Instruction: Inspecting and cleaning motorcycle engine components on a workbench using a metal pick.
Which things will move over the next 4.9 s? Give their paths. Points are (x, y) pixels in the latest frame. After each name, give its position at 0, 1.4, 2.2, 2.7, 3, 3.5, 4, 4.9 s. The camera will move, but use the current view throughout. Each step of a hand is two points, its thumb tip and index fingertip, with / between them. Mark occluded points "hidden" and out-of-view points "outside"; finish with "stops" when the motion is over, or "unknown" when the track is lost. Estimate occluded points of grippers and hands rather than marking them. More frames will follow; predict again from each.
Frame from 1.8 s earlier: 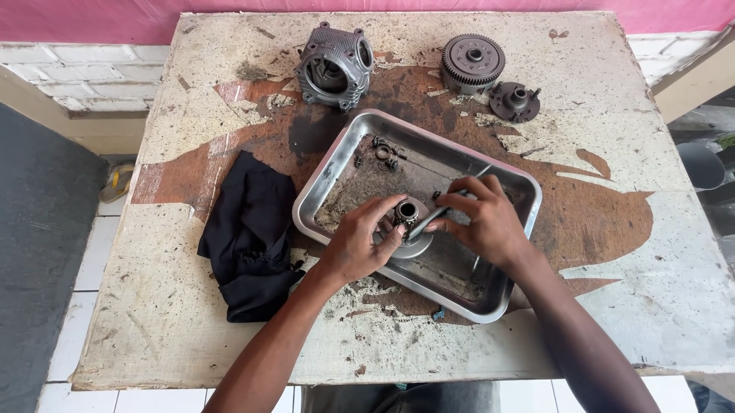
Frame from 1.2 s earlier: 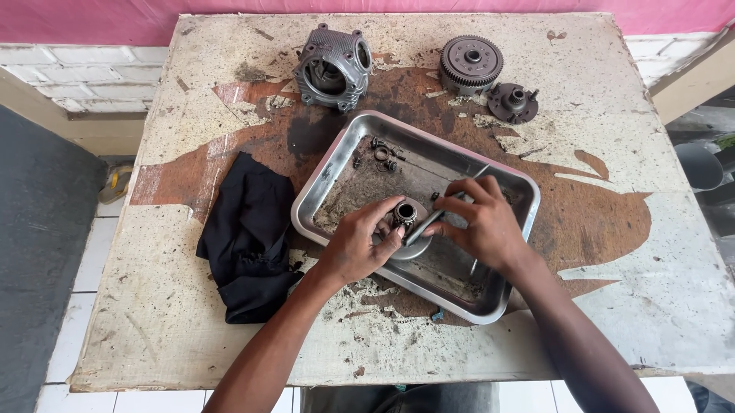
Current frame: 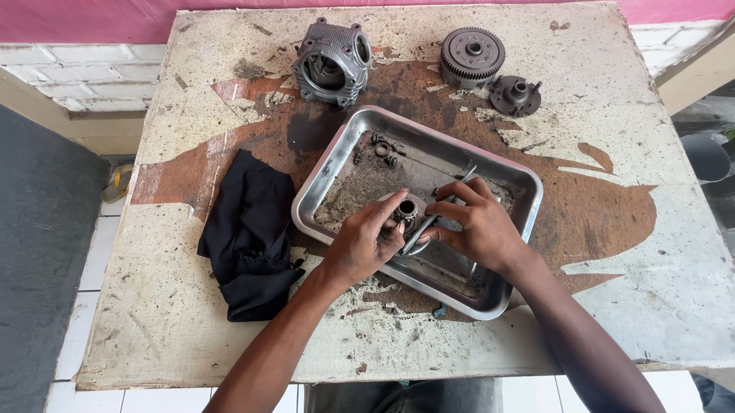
left hand: (398, 226)/(403, 189) (397, 224)/(406, 213) stops
right hand: (423, 237)/(423, 212) (422, 236)/(423, 212) (423, 236)/(426, 211) (414, 249)/(417, 224) (425, 235)/(428, 210) (420, 237)/(425, 212) (414, 246)/(416, 221) (416, 245)/(419, 219)

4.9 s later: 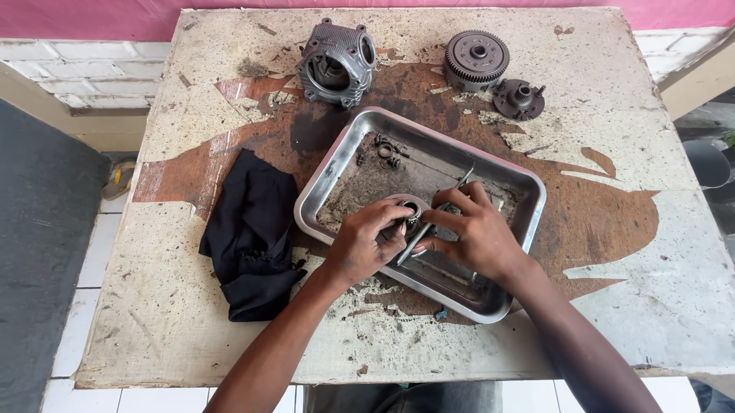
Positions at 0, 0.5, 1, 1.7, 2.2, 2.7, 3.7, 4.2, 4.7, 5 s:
long thin metal pick: (435, 216) (432, 218) (431, 220) (445, 205) (435, 215) (430, 220) (442, 208) (442, 210) (436, 217) (451, 205)
left hand: (401, 226)/(409, 214) (403, 226)/(410, 210) (403, 222)/(409, 208) (384, 220)/(408, 197) (386, 221)/(406, 190) (381, 219)/(401, 192) (384, 222)/(398, 197) stops
right hand: (418, 245)/(421, 219) (416, 246)/(421, 219) (412, 251)/(420, 224) (425, 231)/(436, 205) (416, 241)/(427, 215) (410, 249)/(423, 220) (417, 234)/(433, 203) (422, 232)/(434, 206) (420, 235)/(432, 212) (431, 223)/(446, 200)

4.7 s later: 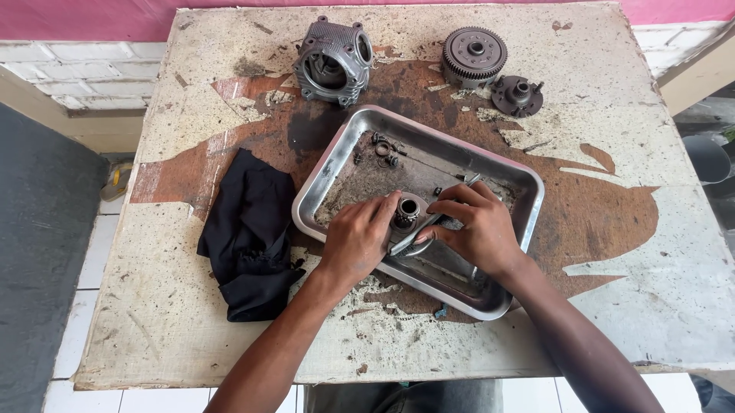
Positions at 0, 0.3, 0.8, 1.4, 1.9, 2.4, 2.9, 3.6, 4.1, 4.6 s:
long thin metal pick: (434, 216) (449, 203) (442, 209) (438, 212) (446, 204) (436, 213) (430, 218) (431, 216) (434, 214) (442, 206)
right hand: (418, 233)/(430, 210) (429, 221)/(444, 198) (420, 228)/(437, 206) (418, 231)/(435, 207) (423, 224)/(440, 201) (417, 233)/(434, 209) (414, 238)/(429, 212) (414, 236)/(430, 211) (416, 235)/(432, 210) (420, 228)/(437, 204)

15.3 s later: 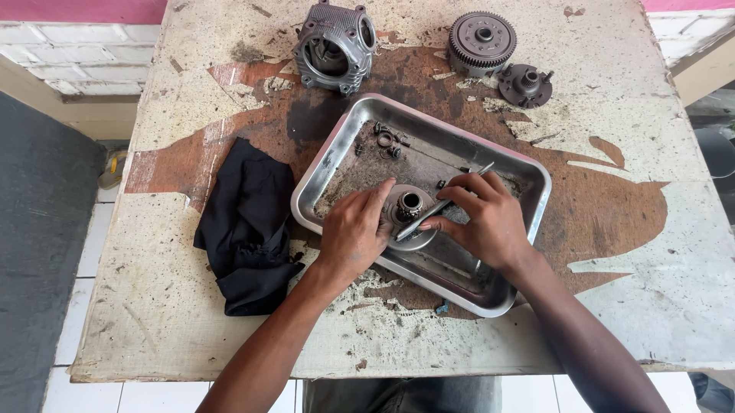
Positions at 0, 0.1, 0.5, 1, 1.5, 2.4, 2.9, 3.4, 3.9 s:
left hand: (381, 214)/(390, 178) (380, 214)/(390, 178) (379, 216)/(392, 189) (384, 215)/(390, 206) stops

